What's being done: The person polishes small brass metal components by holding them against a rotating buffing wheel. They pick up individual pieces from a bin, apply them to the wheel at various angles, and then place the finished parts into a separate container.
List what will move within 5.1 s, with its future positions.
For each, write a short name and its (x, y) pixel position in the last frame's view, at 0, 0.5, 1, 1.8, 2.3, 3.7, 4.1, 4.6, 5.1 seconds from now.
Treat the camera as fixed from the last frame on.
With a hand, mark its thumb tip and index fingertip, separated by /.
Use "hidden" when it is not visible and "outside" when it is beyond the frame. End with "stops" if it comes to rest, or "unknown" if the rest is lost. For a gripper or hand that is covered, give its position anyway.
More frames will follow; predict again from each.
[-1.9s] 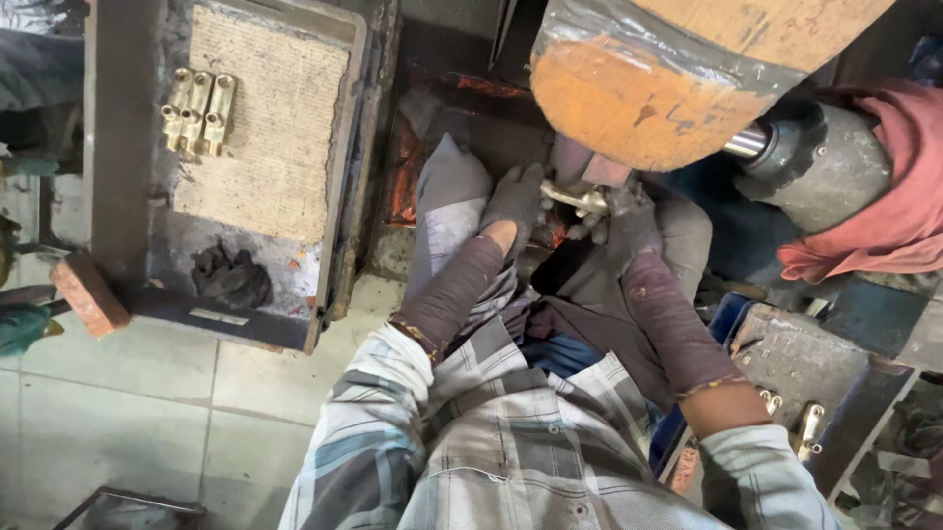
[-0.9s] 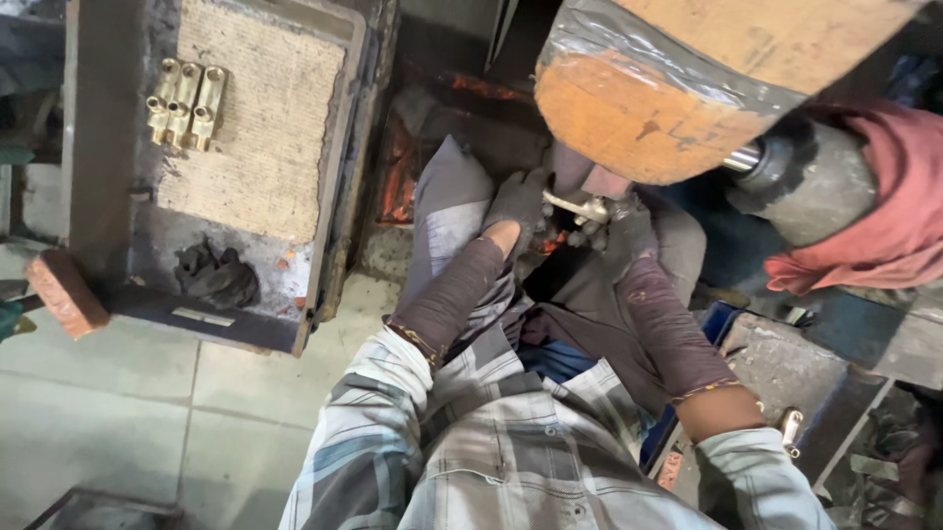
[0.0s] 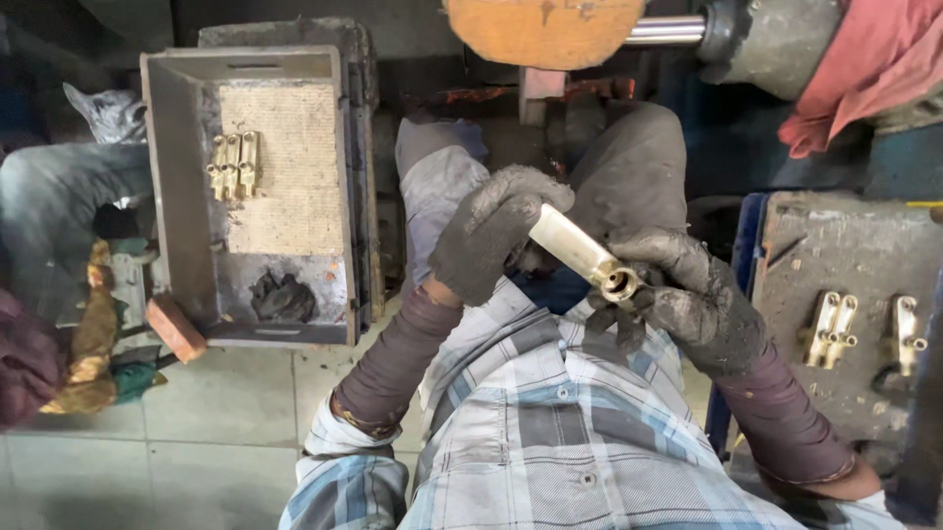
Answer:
brass lever handle: (582, 252) (599, 264) (598, 272) (589, 253) (487, 237) (248, 181) (255, 157) stops
left hand: (533, 204)/(559, 200) (558, 210)/(579, 210) (569, 215)/(591, 204) (526, 216)/(552, 203) (495, 265)/(504, 245) (250, 193)/(255, 193) (272, 167)/(258, 171) (467, 143)/(453, 129) (499, 129)/(479, 121)
right hand: (670, 303)/(617, 251) (671, 311)/(627, 263) (641, 326)/(630, 268) (620, 309)/(622, 268) (522, 276)/(493, 226) (641, 232)/(642, 209) (637, 222)/(635, 202) (662, 215)/(659, 201) (814, 259)/(836, 245)

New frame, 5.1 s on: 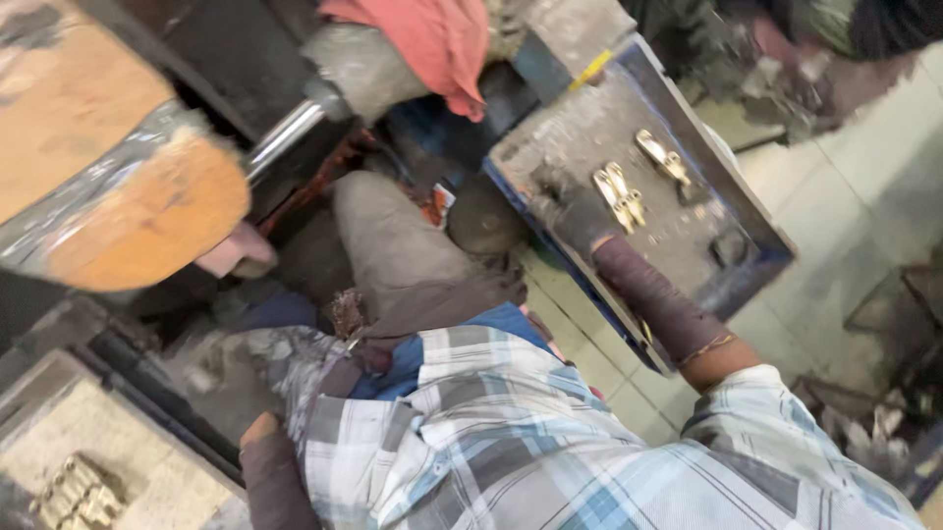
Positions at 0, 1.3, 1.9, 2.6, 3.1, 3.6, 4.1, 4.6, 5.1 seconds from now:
brass lever handle: (663, 159) (600, 133) (369, 326) (315, 303) (313, 291) (315, 283) (315, 286) stops
reddish polishing compound bar: hidden (619, 279) (619, 279) (619, 279) (608, 267) (569, 223) (310, 354) (333, 326) (300, 289)
left hand: (241, 337)/(224, 343) (309, 316)/(317, 303) (298, 375)/(301, 350) (268, 303)/(275, 309) (259, 306)/(269, 308) (258, 314)/(276, 309) stops
right hand: (536, 200)/(540, 178) (593, 149)/(575, 144) (337, 390)/(296, 355) (615, 251)/(625, 238) (605, 273)/(603, 252) (585, 208)/(589, 215) (304, 326)/(302, 321) (328, 316)/(322, 316) (323, 250)/(311, 256)

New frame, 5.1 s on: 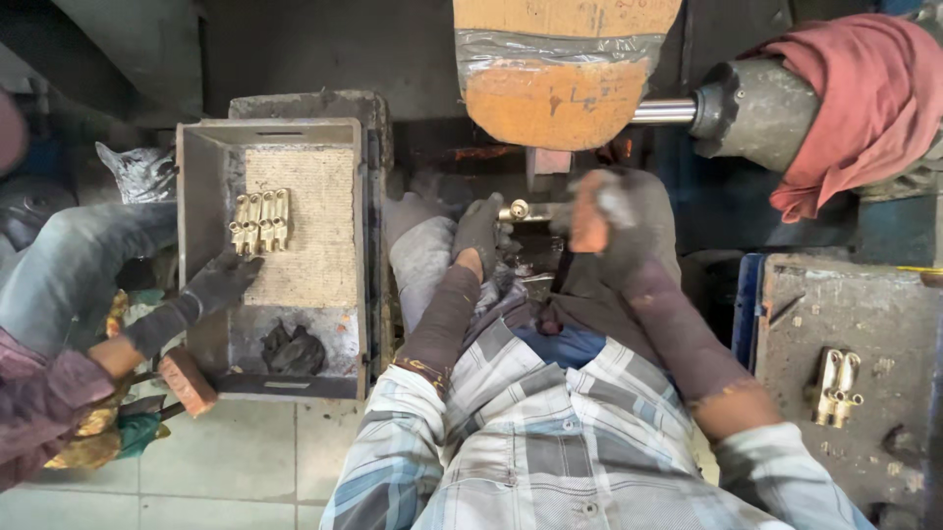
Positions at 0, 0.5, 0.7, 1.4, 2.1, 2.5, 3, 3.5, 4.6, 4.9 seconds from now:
brass lever handle: (530, 212) (551, 221) (568, 235) (598, 293) (539, 205) (540, 207) (531, 217) (534, 211) (530, 214) (527, 216)
reddish polishing compound bar: (589, 213) (797, 413) (770, 435) (770, 453) stops
left hand: (496, 196)/(502, 204) (507, 195)/(526, 207) (522, 204)/(543, 212) (542, 234)/(571, 241) (504, 175)/(524, 183) (508, 180)/(529, 187) (499, 190)/(513, 198) (500, 180)/(521, 191) (499, 181)/(517, 191) (496, 186)/(506, 200)
right hand: (616, 202)/(594, 197) (781, 400)/(803, 406) (766, 423)/(779, 428) (612, 337)/(619, 289) (546, 226)/(541, 217) (537, 222)/(531, 222) (538, 233)/(544, 229) (540, 233)/(538, 226) (555, 259)/(545, 229) (553, 262)/(541, 227)

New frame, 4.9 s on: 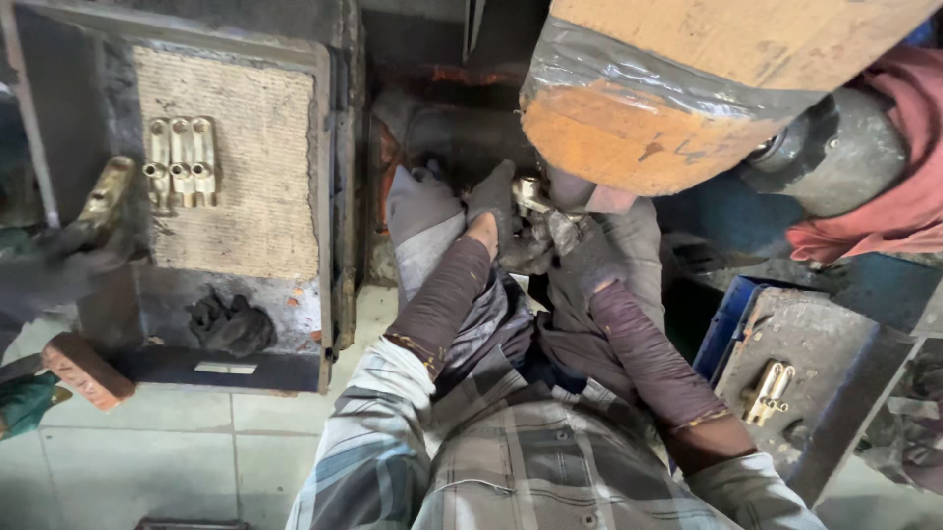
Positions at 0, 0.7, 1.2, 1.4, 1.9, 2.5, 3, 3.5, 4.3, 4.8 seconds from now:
brass lever handle: (536, 200) (597, 344) (566, 206) (547, 191) (550, 180) (547, 182) (550, 182) (615, 244) (674, 358) (647, 341)
left hand: (507, 159)/(513, 174) (557, 389)/(549, 299) (527, 214)/(524, 205) (530, 186)/(527, 168) (535, 162)/(525, 162) (531, 164)/(533, 173) (530, 164)/(518, 161) (573, 290)/(581, 268) (485, 238)/(477, 210) (585, 315)/(609, 318)
right hand: (557, 257)/(551, 217) (630, 365)/(603, 315) (563, 234)/(548, 229) (545, 206)/(531, 193) (549, 187)/(533, 176) (540, 185)/(529, 177) (545, 191)/(532, 184) (631, 271)/(586, 257) (665, 402)/(650, 327) (713, 363)/(670, 324)

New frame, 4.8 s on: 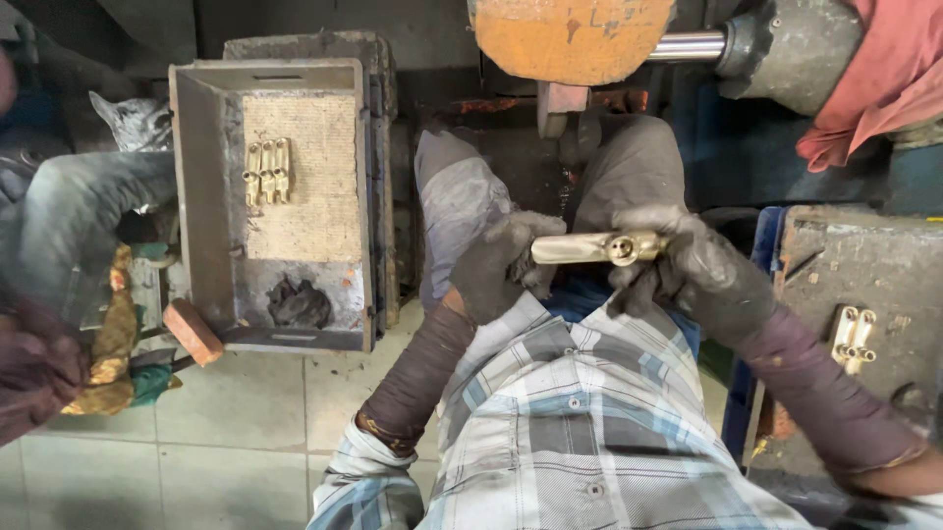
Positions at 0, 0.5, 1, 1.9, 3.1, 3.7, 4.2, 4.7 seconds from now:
brass lever handle: (594, 247) (560, 204) (539, 159) (542, 158) (539, 163) (548, 152) (566, 207) (576, 245)
left hand: (521, 225)/(560, 235) (516, 200)/(533, 216) (502, 144)/(521, 167) (498, 141)/(525, 167) (495, 141)/(522, 168) (507, 134)/(535, 166) (533, 241)/(545, 220) (543, 309)/(544, 256)
right hand: (658, 255)/(622, 232) (604, 171)/(586, 190) (569, 133)/(550, 130) (582, 138)/(570, 140) (580, 139)/(573, 146) (581, 123)/(568, 137) (619, 163)/(602, 142) (623, 211)/(584, 171)

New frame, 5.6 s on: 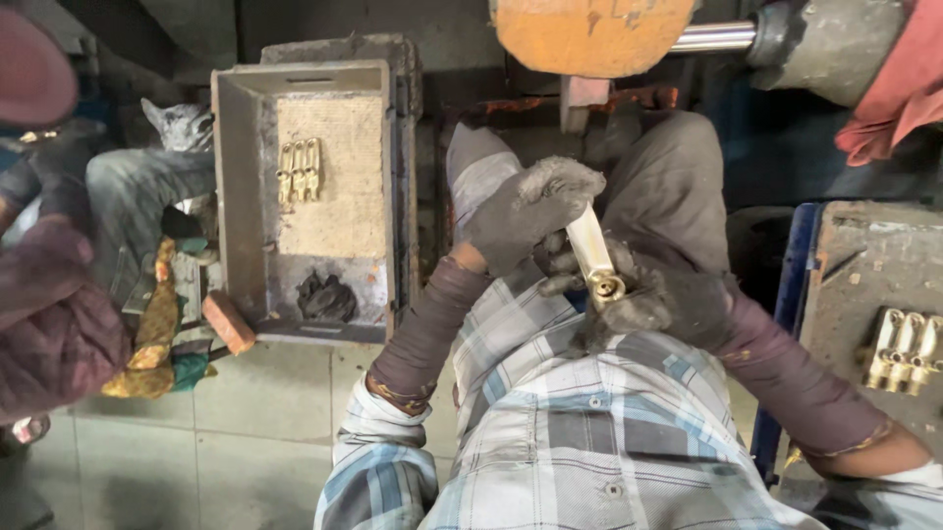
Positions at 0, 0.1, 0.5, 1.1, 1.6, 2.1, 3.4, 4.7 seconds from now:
brass lever handle: (592, 250) (593, 235) (593, 218) (579, 179) (645, 190) (621, 210) (609, 183) (602, 178)
left hand: (578, 204)/(596, 181) (566, 180)/(587, 168) (560, 173)/(584, 185) (543, 147)/(572, 149) (607, 148)/(632, 165) (581, 178)/(607, 203) (564, 138)/(591, 147) (580, 147)/(619, 162)
right hand: (608, 306)/(554, 246) (604, 302)/(559, 238) (600, 249)/(567, 243) (619, 177)/(606, 191) (599, 157)/(588, 168) (626, 261)/(599, 256) (600, 165)/(586, 178) (598, 167)/(586, 176)

